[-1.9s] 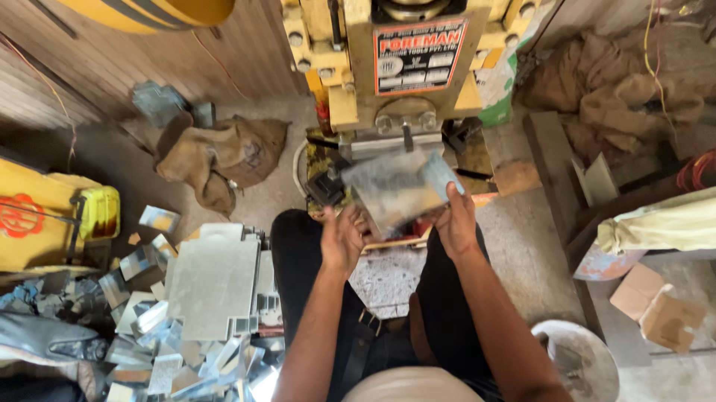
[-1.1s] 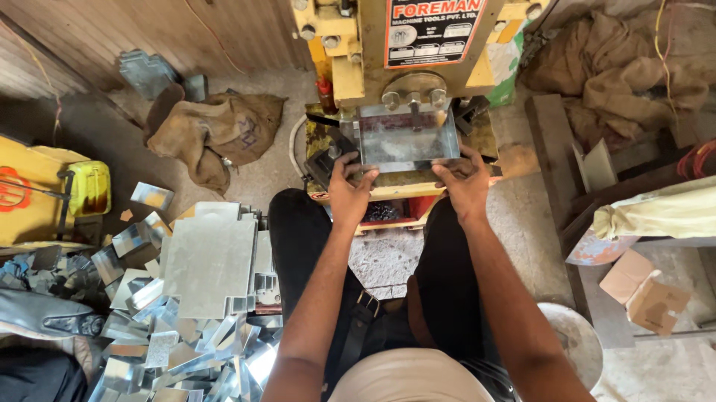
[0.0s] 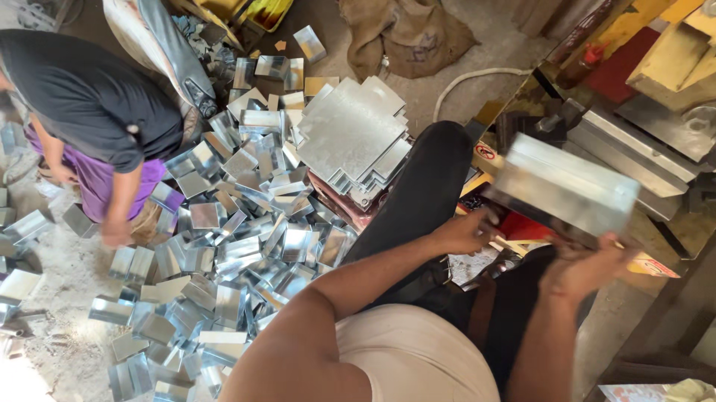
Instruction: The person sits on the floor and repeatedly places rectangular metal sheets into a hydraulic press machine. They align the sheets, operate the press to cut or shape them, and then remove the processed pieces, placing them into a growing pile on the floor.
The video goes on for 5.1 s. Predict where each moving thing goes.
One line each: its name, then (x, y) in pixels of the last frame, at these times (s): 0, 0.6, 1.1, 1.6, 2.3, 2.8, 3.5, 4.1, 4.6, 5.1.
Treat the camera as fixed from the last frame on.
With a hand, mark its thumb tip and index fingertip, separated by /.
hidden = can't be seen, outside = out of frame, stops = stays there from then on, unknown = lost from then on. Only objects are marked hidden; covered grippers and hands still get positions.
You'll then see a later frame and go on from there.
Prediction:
notched galvanized metal sheet: (563, 190) (318, 216) hidden hidden hidden hidden hidden hidden hidden hidden
notched galvanized metal sheet: (347, 128) (347, 128) (347, 128) (351, 115) (383, 102) (489, 214) (585, 218) (574, 201) (591, 196) (602, 191)
left hand: (492, 239)/(496, 224) (497, 241)/(505, 228) (493, 236)/(503, 226) (384, 104)/(366, 76) (371, 95)/(360, 92) (531, 135)/(524, 135) (494, 208)/(498, 201) (523, 188)/(524, 190) (527, 164)/(526, 189) (531, 154)/(541, 162)
right hand: (615, 234)/(624, 228) (377, 206)/(372, 193) (346, 215)/(334, 214) (545, 226)/(531, 221) (539, 235)/(528, 228) (502, 258)/(527, 226) (581, 263)/(581, 252) (601, 256)/(621, 249) (636, 261)/(623, 241) (667, 229)/(638, 215)

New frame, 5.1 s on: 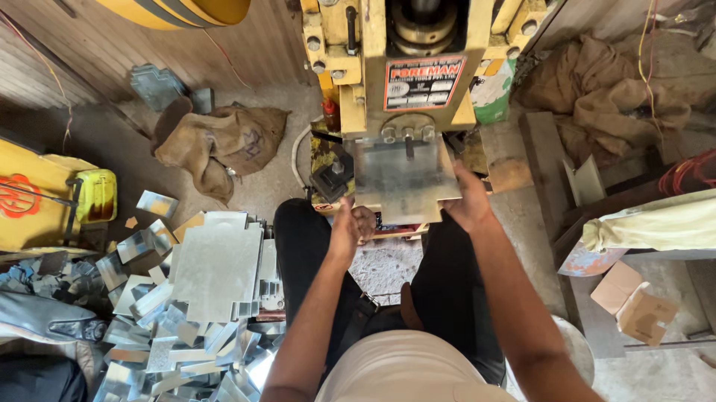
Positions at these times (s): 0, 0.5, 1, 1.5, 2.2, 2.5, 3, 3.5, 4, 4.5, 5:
notched galvanized metal sheet: (403, 179) (409, 194) (401, 187) (402, 179) (403, 166) (413, 180) (405, 170) (405, 154) (417, 207) (404, 158) (406, 154)
left hand: (337, 201)/(357, 191) (388, 215)/(367, 201) (367, 217)/(369, 209) (340, 199)/(363, 200) (346, 194)/(383, 213) (377, 210)/(385, 202) (378, 216)/(378, 207) (404, 188)/(406, 189) (364, 198)/(382, 204) (367, 189)/(358, 171) (368, 182)/(347, 172)
right hand: (457, 167)/(441, 169) (427, 267)/(417, 265) (449, 214)/(452, 196) (470, 189)/(451, 185) (458, 159)/(441, 158) (436, 205)/(429, 198) (420, 202)/(411, 209) (435, 200)/(418, 207) (491, 179)/(442, 176) (428, 184)/(447, 151) (430, 178)/(458, 152)

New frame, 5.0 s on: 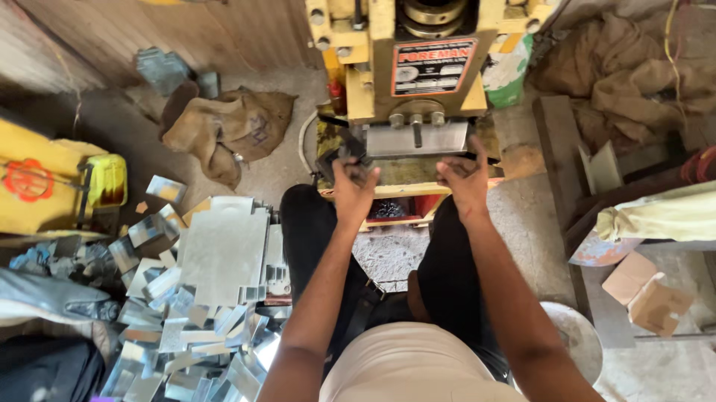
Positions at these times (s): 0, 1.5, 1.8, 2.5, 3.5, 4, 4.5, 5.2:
notched galvanized metal sheet: (224, 251) (213, 252) (207, 252) (378, 217) (422, 169) (428, 150) (432, 155) (415, 156)
left hand: (377, 168)/(355, 158) (218, 241)/(190, 235) (201, 254)/(158, 265) (325, 207)/(323, 213) (367, 189)/(379, 190) (348, 182)/(378, 181) (372, 201)/(402, 184) (398, 195)/(379, 172)
right hand: (441, 165)/(471, 139) (386, 254)/(376, 250) (395, 251)/(385, 249) (427, 280)/(415, 231) (476, 178)/(463, 171) (507, 164)/(480, 157) (482, 176)/(470, 171) (427, 233)/(415, 228)

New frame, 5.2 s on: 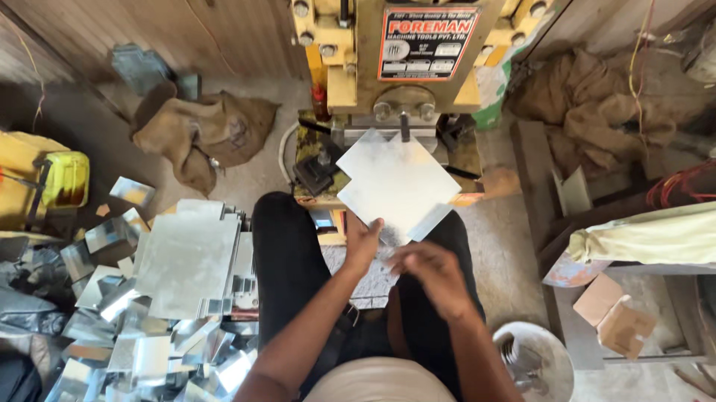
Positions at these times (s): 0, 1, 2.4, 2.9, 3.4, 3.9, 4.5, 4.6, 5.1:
notched galvanized metal sheet: (397, 186) (397, 190) (397, 180) (399, 169) (413, 280) (403, 276) (442, 229) (476, 224) (558, 235)
left hand: (382, 224)/(364, 201) (335, 213)/(359, 216) (375, 235)/(386, 234) (396, 181)/(405, 197) (370, 278)/(371, 290) (362, 247)/(375, 260) (286, 206)/(299, 216) (245, 217)/(255, 217) (212, 254)/(219, 251)
right hand: (409, 260)/(398, 256) (467, 199)/(444, 202) (418, 213)/(414, 217) (451, 238)/(428, 242) (482, 248)/(433, 242) (432, 246)/(424, 230) (474, 195)/(472, 181) (510, 193)/(506, 179) (578, 222)/(579, 219)

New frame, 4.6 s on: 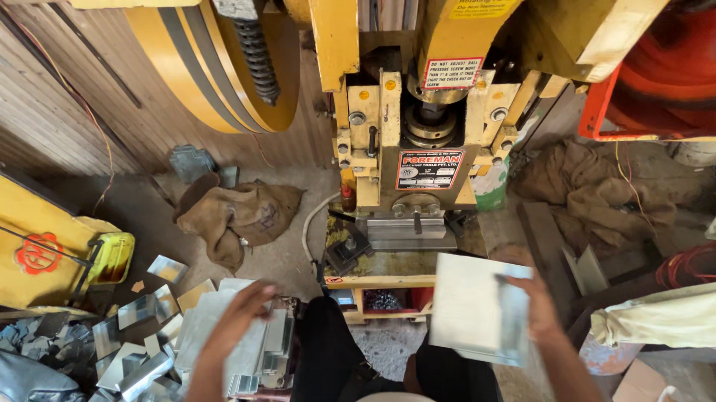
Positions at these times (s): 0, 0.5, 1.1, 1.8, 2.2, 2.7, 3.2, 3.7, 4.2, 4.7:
notched galvanized metal sheet: (481, 308) (560, 323) (416, 244) (408, 240) (408, 242) (408, 242) (416, 247) (409, 273) outside hidden
left hand: (267, 292)/(274, 291) (229, 323)/(235, 319) (372, 279)/(371, 260) (381, 269)/(367, 245) (380, 267)/(367, 243) (383, 269)/(368, 248) (395, 270)/(369, 237) (374, 325)/(371, 309) (356, 341)/(352, 327) (195, 329)/(160, 330)
right hand: (513, 281)/(509, 266) (578, 313)/(579, 308) (452, 254)/(460, 250) (434, 267)/(448, 245) (433, 269)/(450, 250) (434, 267)/(451, 248) (434, 263)/(449, 242) (449, 280)/(453, 272) (311, 370)/(300, 372) (384, 345)/(373, 342)

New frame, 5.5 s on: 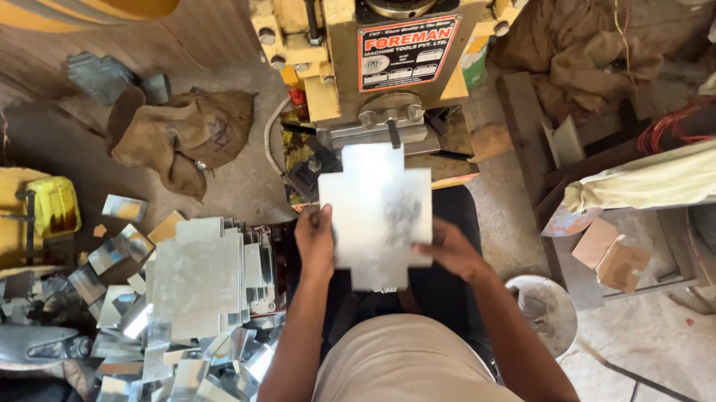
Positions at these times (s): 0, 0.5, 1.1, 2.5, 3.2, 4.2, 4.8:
notched galvanized metal sheet: (375, 218) (395, 172) (396, 172) (410, 186) (397, 173) (397, 165) (393, 160)
left hand: (328, 206)/(328, 208) (354, 201)/(358, 198) (329, 197)/(356, 198) (367, 213)/(370, 208) (341, 201)/(350, 214) (364, 191)/(362, 184) (379, 230)/(388, 226)
right hand: (413, 246)/(411, 220) (441, 184)/(445, 169) (472, 168)/(448, 175) (455, 214)/(446, 201) (477, 184)/(444, 178) (413, 197)/(412, 192) (411, 193)/(407, 198)

